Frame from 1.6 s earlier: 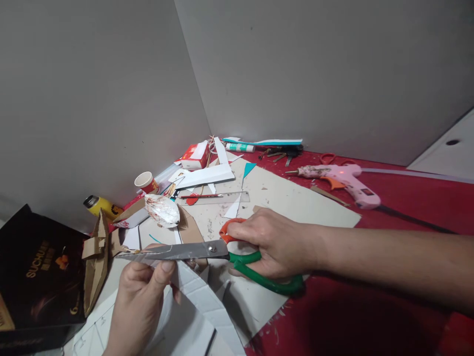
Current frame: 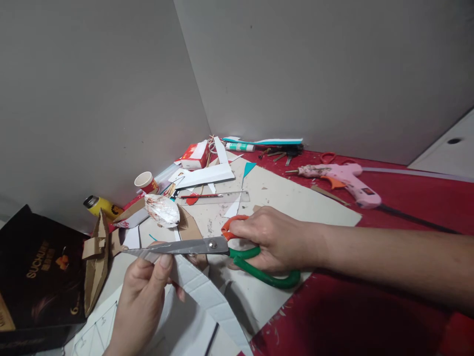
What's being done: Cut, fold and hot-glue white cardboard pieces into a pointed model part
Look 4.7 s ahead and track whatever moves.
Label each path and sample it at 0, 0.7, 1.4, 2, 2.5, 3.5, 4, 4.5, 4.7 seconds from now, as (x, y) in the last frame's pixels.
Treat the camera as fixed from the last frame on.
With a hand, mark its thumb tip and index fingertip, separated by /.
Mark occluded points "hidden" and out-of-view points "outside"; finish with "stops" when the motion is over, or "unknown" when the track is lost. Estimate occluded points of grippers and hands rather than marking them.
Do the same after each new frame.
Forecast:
scissors with orange and green handles: (218, 245) (219, 248) (221, 238) (226, 212) (231, 214) (231, 210) stops
three-pointed white and teal cardboard cutout with FASHION print: (190, 328) (190, 328) (190, 328) (190, 328) (190, 328) (193, 339) (183, 340) (169, 241) (162, 258)
leaf-shaped white and teal cardboard piece: (201, 289) (196, 294) (202, 295) (178, 295) (168, 347) (181, 341) (178, 342) (165, 218) (155, 239)
left hand: (170, 258)/(177, 266) (165, 256)/(176, 259) (172, 253)/(183, 261) (160, 246)/(159, 246) (171, 295)/(164, 296) (194, 290)/(203, 285) (193, 292)/(200, 284) (204, 347)/(212, 321) (176, 277)/(200, 257)
right hand: (234, 258)/(241, 246) (230, 267)/(239, 251) (228, 265)/(240, 251) (239, 221)/(244, 214) (244, 222)/(248, 214) (221, 274)/(217, 269) (215, 282)/(213, 280) (229, 224)/(241, 223) (227, 245)/(241, 247)

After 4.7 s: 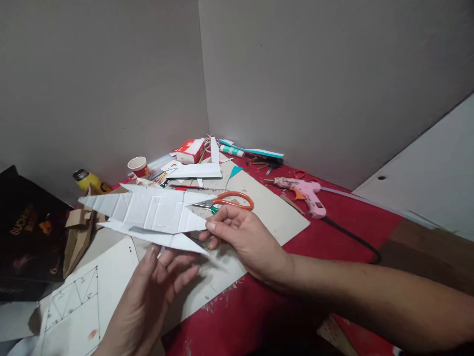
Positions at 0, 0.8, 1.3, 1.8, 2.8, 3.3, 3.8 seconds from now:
three-pointed white and teal cardboard cutout with FASHION print: (152, 222) (139, 253) (152, 239) (152, 238) (157, 235) (140, 254) (224, 323)
leaf-shaped white and teal cardboard piece: (146, 211) (122, 247) (137, 237) (142, 234) (148, 233) hidden hidden
left hand: (160, 240)/(180, 231) (163, 253)/(156, 245) (169, 247)/(159, 228) (160, 242)/(148, 224) (174, 246)/(159, 227) (168, 257)/(162, 259) (179, 307)/(182, 298)
right hand: (203, 223)/(214, 227) (205, 261)/(205, 255) (200, 256)/(203, 254) (200, 246)/(203, 249) (198, 254)/(205, 253) (214, 267)/(202, 267) (202, 229)/(195, 235)

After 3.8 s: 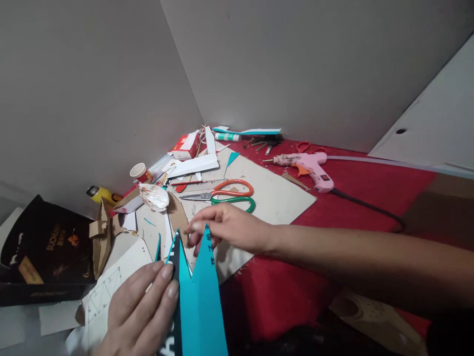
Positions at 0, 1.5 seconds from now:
three-pointed white and teal cardboard cutout with FASHION print: (189, 311) (188, 282)
left hand: (166, 300)/(172, 292) (174, 262)/(179, 246)
right hand: (188, 228)/(184, 234) (172, 245)/(181, 242)

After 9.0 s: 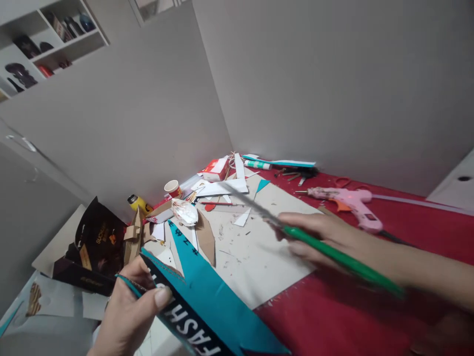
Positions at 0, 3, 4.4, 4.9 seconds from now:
three-pointed white and teal cardboard cutout with FASHION print: (200, 311) (173, 223) (156, 235) (186, 229)
leaf-shaped white and teal cardboard piece: hidden (160, 235) (145, 240) (177, 236)
left hand: (166, 288)/(167, 277) (188, 266)/(202, 253) (165, 262)/(185, 265) (180, 258)/(194, 249)

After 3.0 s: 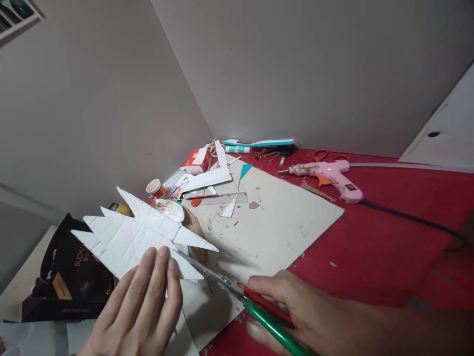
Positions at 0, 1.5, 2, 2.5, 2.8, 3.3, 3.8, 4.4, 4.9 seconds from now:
scissors with orange and green handles: hidden hidden hidden (243, 220) (202, 218) (201, 209) (209, 192) (205, 251) (207, 255)
three-pointed white and teal cardboard cutout with FASHION print: (148, 235) (128, 255) (166, 238) (188, 272) (204, 277) (216, 271) (233, 243) (222, 229) (222, 229)
leaf-shaped white and teal cardboard piece: (130, 257) (110, 269) (153, 250) (161, 252) (165, 254) (170, 255) (174, 281) (172, 275) (170, 272)
left hand: (169, 284)/(181, 267) (141, 286)/(161, 288) (161, 274)/(173, 263) (162, 265)/(163, 252) (185, 256)/(187, 246) (153, 238)/(154, 241) (156, 251)/(157, 244) (156, 258)/(151, 244) (156, 259)/(145, 248)

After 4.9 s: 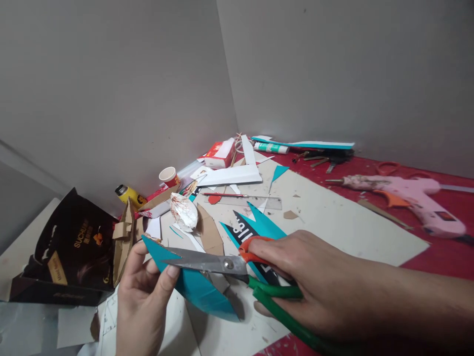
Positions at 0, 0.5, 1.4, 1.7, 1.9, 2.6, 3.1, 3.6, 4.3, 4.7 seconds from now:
scissors with orange and green handles: (236, 266) (238, 269) (239, 272) (239, 273) (239, 275) (241, 276) (241, 274) (241, 275) (241, 277) (242, 280)
leaf-shaped white and teal cardboard piece: (193, 283) (194, 284) (195, 287) (195, 287) (195, 287) (200, 288) (199, 290) (202, 288) (202, 290) (203, 295)
left hand: (175, 262)/(161, 244) (181, 263)/(165, 246) (182, 264)/(165, 244) (181, 264)/(163, 247) (179, 262)/(166, 243) (176, 264)/(172, 259) (178, 269)/(175, 265) (183, 265)/(179, 263) (177, 267)/(177, 262) (177, 264)/(174, 261)
right hand: (264, 291)/(265, 281) (268, 293)/(264, 284) (270, 295)/(271, 286) (269, 297)/(270, 288) (267, 296)/(269, 289) (271, 298)/(273, 290) (273, 298)/(271, 289) (272, 300)/(270, 289) (268, 300)/(271, 291) (268, 304)/(271, 292)

